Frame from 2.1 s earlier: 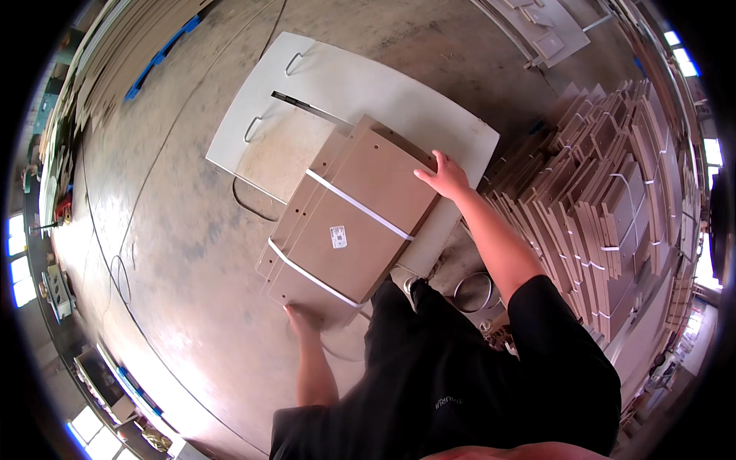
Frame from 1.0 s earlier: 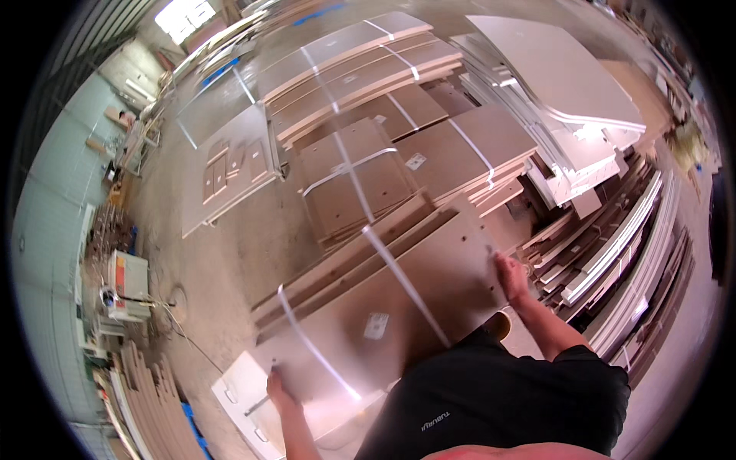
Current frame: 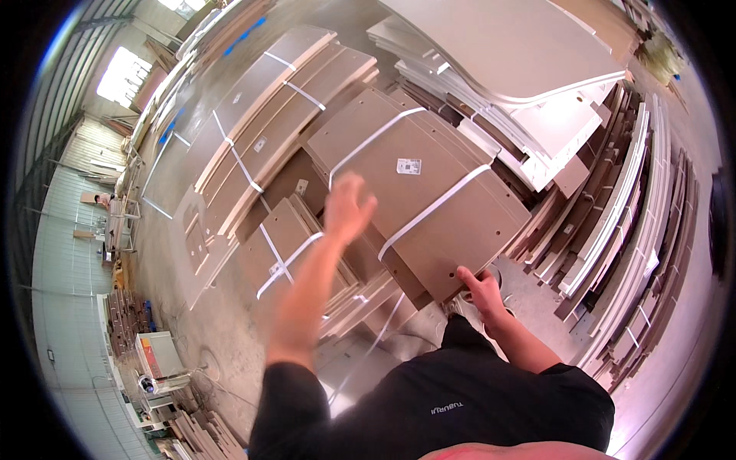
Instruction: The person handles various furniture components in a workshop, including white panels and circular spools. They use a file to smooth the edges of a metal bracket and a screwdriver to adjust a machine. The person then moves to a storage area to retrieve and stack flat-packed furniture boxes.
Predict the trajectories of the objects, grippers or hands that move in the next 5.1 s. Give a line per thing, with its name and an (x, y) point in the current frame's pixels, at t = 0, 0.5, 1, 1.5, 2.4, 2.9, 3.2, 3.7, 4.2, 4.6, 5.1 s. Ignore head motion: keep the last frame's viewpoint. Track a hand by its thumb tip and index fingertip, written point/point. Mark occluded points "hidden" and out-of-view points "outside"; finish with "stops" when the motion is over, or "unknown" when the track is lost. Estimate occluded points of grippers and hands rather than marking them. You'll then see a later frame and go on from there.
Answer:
large brown panel bundle with two parallel white straps: (416, 193) (414, 189) (414, 184) (414, 187) (407, 197) (403, 194) (400, 194) (397, 188) (404, 183) stops
left hand: (372, 200)/(359, 182) (407, 276)/(380, 263) (441, 282)/(441, 275) (423, 290)/(425, 283) (425, 285)/(424, 278) (422, 288)/(419, 285) (419, 291)/(418, 288) (402, 280)/(399, 273) (421, 271)/(419, 268) (419, 268)/(420, 265) (391, 316)/(390, 309)
right hand: (463, 271)/(463, 270) (480, 266)/(474, 262) (497, 232)/(497, 229) (492, 236)/(493, 229) (495, 244)/(484, 241) (487, 244)/(489, 243) (478, 246)/(479, 248) (473, 247)/(472, 248) (490, 228)/(475, 225) (486, 230)/(472, 225) (509, 242)/(488, 236)

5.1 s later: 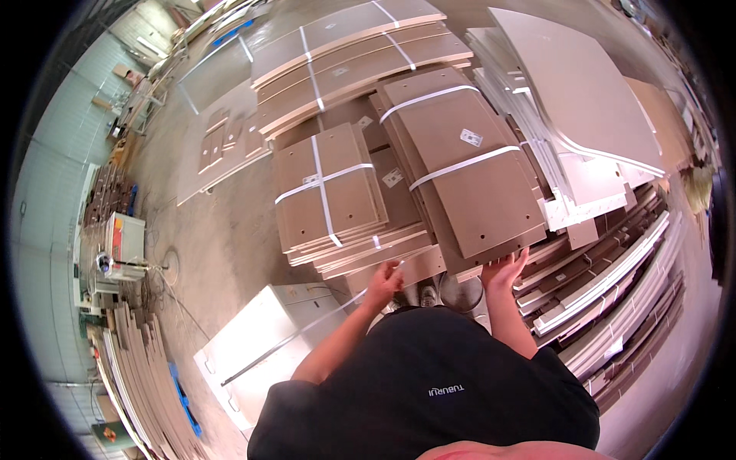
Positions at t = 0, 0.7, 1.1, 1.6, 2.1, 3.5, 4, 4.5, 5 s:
large brown panel bundle with two parallel white straps: (460, 163) (461, 161) (458, 164) (470, 172) (477, 166) hidden hidden hidden hidden
left hand: (400, 268)/(399, 264) (299, 231)/(283, 241) (294, 242)/(281, 244) (389, 328)/(388, 323) (369, 393)/(368, 388) outside (223, 448)/(225, 446) (197, 410)/(199, 411) (171, 348)/(172, 348)
right hand: (526, 247)/(508, 238) (523, 226)/(506, 218) (522, 237)/(503, 228) (527, 245)/(505, 232) (443, 324)/(442, 321) (250, 429)/(253, 428) (250, 415)/(255, 414) (213, 383)/(220, 387) (199, 333)/(202, 335)

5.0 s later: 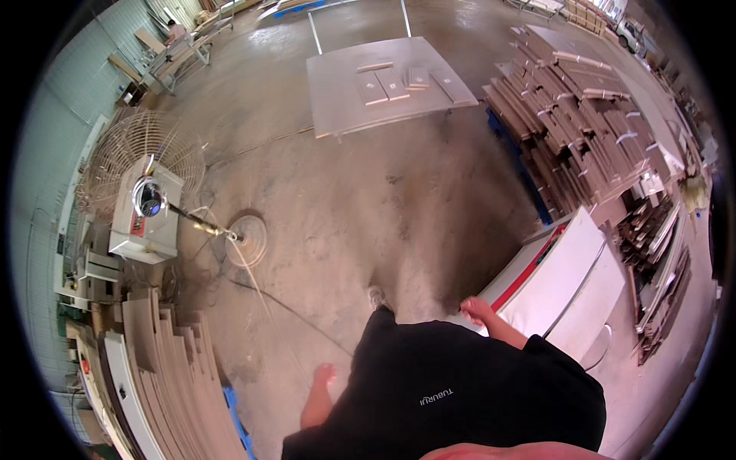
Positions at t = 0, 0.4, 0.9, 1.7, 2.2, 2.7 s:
left hand: (336, 366)/(337, 366) (329, 220)/(332, 223) (352, 181)/(354, 186) (378, 97)/(377, 102) (384, 98)/(362, 95) (382, 97)/(362, 94)
right hand: (461, 309)/(464, 312) (467, 284)/(469, 290) (470, 172)/(472, 175) (449, 93)/(464, 95) (451, 95)/(462, 85) (433, 80)/(445, 77)

